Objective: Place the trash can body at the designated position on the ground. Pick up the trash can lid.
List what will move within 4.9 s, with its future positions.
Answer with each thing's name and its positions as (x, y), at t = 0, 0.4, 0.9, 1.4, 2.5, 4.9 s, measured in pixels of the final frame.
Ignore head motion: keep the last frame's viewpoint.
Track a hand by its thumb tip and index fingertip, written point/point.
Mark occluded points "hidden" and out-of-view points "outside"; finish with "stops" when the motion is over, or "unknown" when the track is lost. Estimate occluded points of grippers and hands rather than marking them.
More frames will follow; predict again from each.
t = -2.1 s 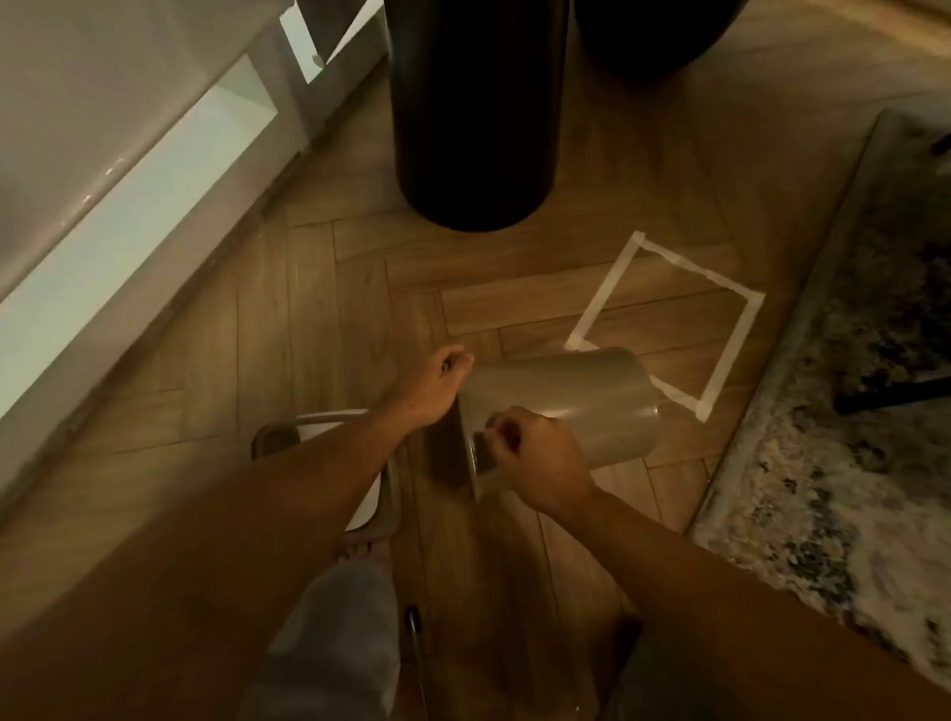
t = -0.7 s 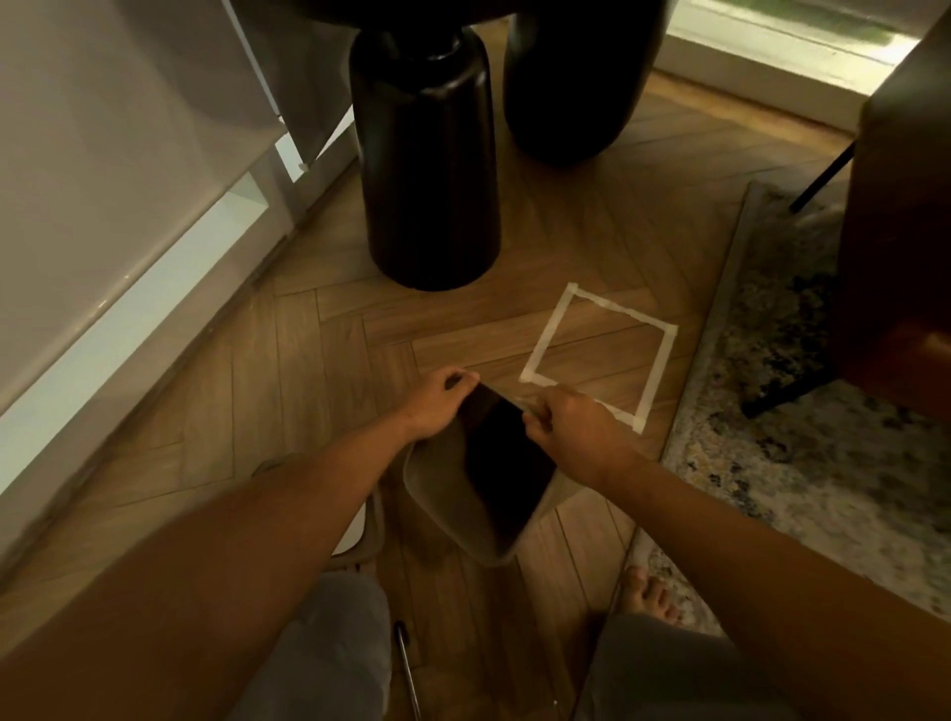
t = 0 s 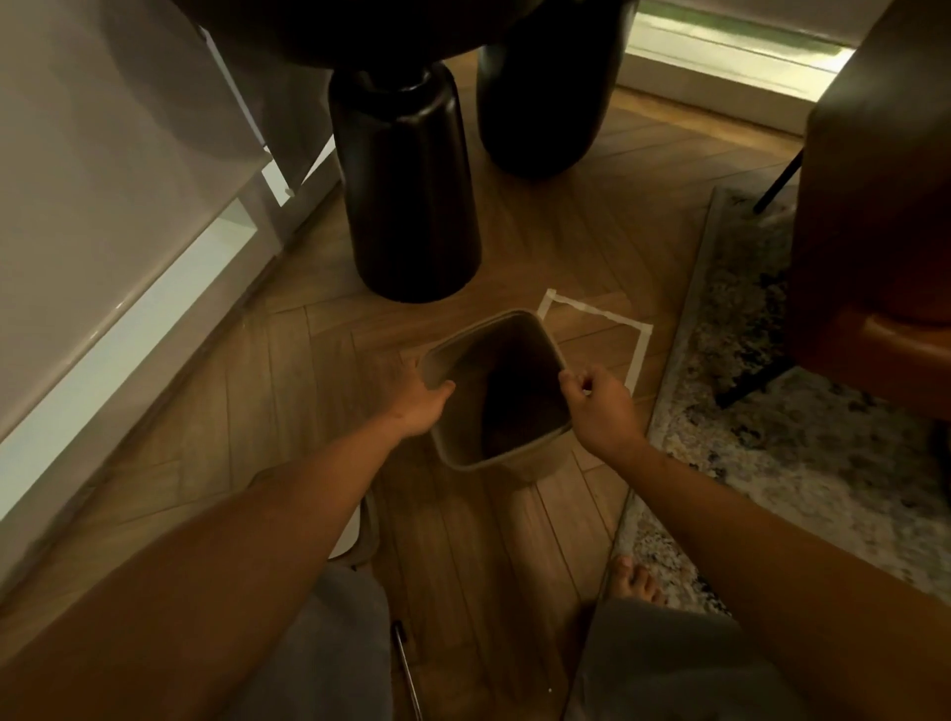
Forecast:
beige trash can body: (499, 394) (514, 419) (523, 432) (566, 415) (579, 420) (569, 436)
trash can lid with white swing flap: (348, 529) (348, 529) (348, 529) hidden hidden (342, 488)
left hand: (452, 378)/(424, 357) (471, 409)/(454, 371) (486, 434)/(470, 369) (532, 446)/(526, 372) (544, 461)/(538, 377) (274, 468)/(283, 466)
right hand: (566, 369)/(569, 389) (575, 432)/(580, 448) (565, 442)/(567, 401) (583, 462)/(614, 396) (591, 482)/(643, 403) (367, 466)/(367, 466)

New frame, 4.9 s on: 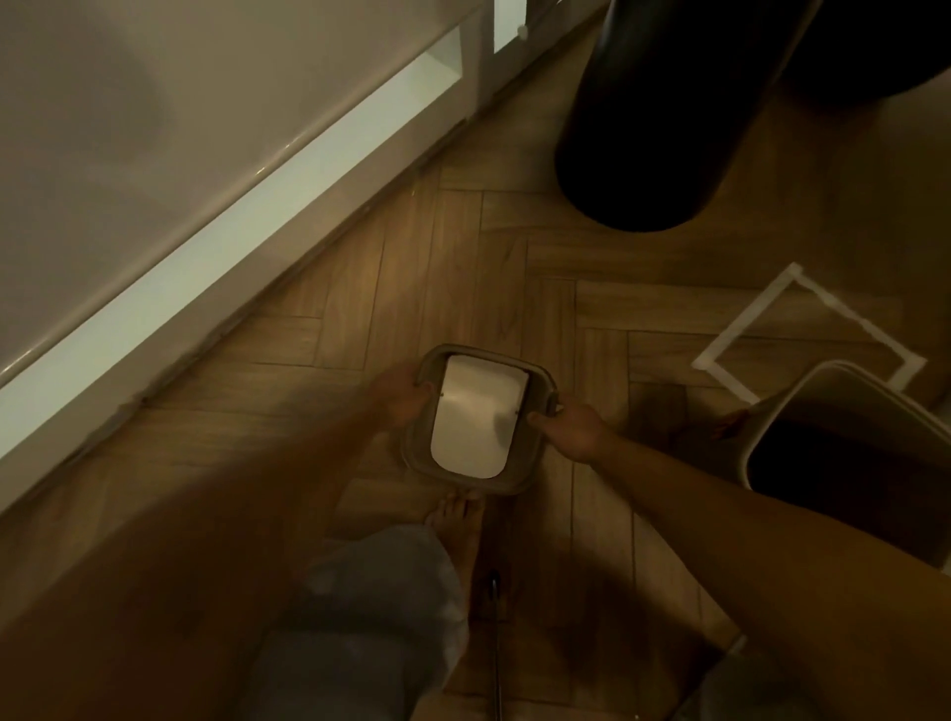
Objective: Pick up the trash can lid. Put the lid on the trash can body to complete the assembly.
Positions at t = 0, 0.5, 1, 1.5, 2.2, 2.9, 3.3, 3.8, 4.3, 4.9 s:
trash can lid with white swing flap: (480, 418) (621, 348) outside outside outside outside outside outside outside outside
left hand: (431, 379)/(435, 376) (526, 284)/(519, 273) (739, 217)/(718, 195) outside/(921, 225) outside (925, 367)/(859, 331) (867, 415)/(809, 359) (863, 430)/(810, 358) (858, 444)/(812, 385) (832, 458)/(793, 400)
right hand: (528, 414)/(530, 415) (671, 343)/(685, 318) (794, 374)/(788, 315) outside outside outside outside outside (930, 588)/(914, 553) (919, 596)/(915, 573)

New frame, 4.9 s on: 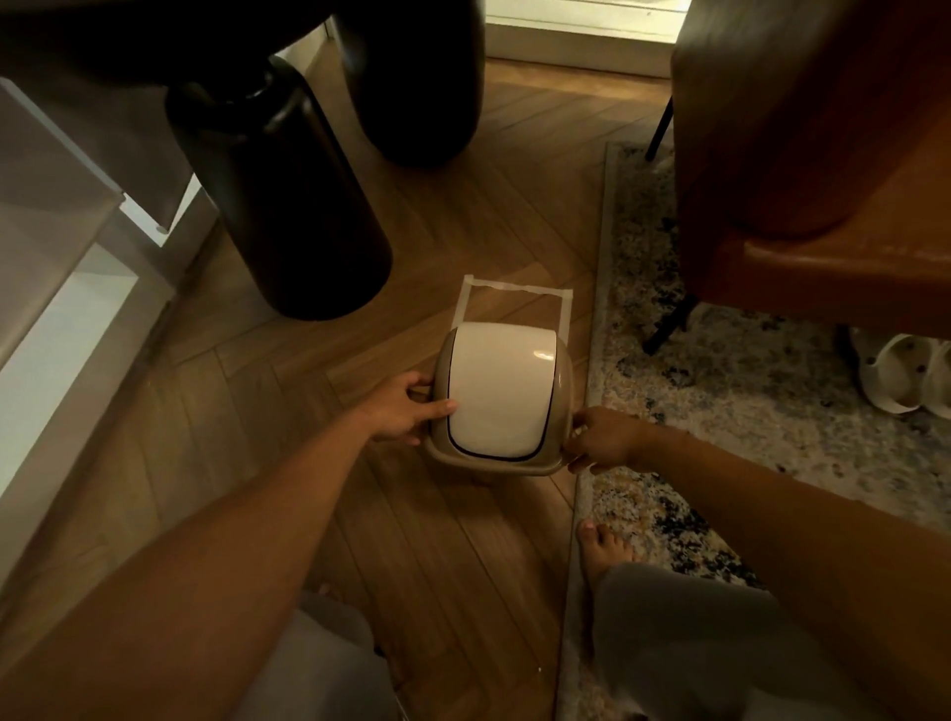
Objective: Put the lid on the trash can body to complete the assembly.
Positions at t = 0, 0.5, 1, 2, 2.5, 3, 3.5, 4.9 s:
beige trash can body: hidden hidden hidden hidden hidden hidden (511, 355) (513, 302)
trash can lid with white swing flap: (501, 395) (503, 397) (502, 397) (501, 396) (501, 391) (506, 356) (515, 300) (521, 239)
left hand: (453, 405)/(436, 380) (454, 407)/(436, 383) (460, 346)/(454, 324) (470, 385)/(449, 355) (469, 378)/(454, 360) (479, 360)/(454, 333) (489, 309)/(466, 282) (493, 288)/(474, 231)
right hand: (565, 449)/(559, 436) (567, 424)/(564, 441) (557, 346)/(556, 333) (537, 393)/(558, 354) (513, 419)/(567, 363) (515, 394)/(558, 334) (527, 331)/(567, 281) (538, 300)/(565, 230)

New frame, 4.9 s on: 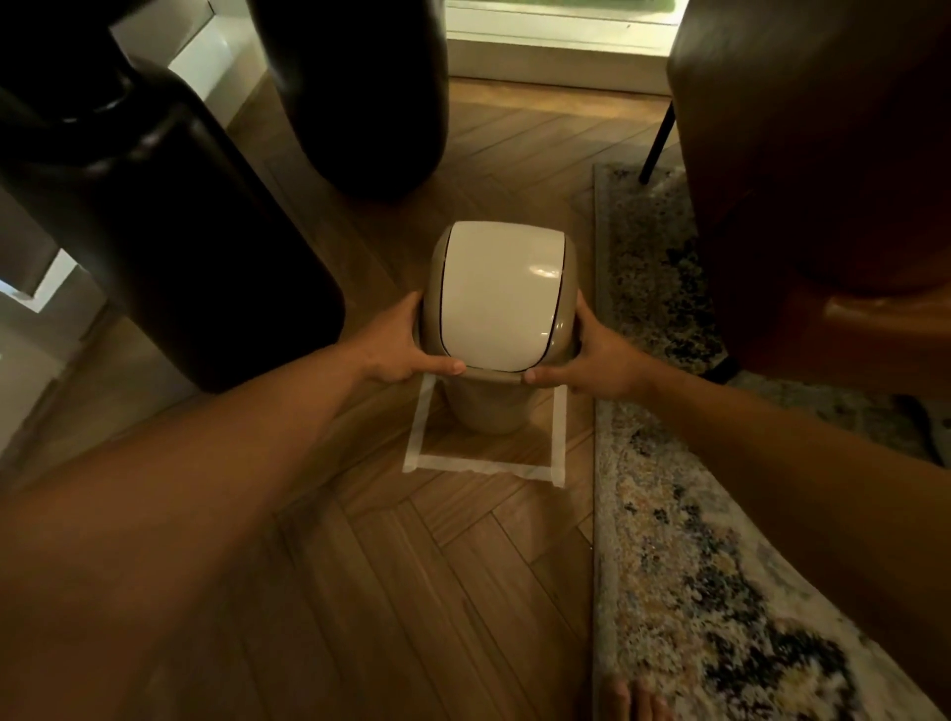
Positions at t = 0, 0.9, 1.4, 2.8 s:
left hand: (465, 371)/(436, 287) (454, 389)/(424, 268) (445, 379)/(406, 299) (441, 369)/(423, 308)
right hand: (529, 386)/(560, 282) (535, 397)/(586, 284) (542, 385)/(572, 320) (549, 373)/(573, 319)

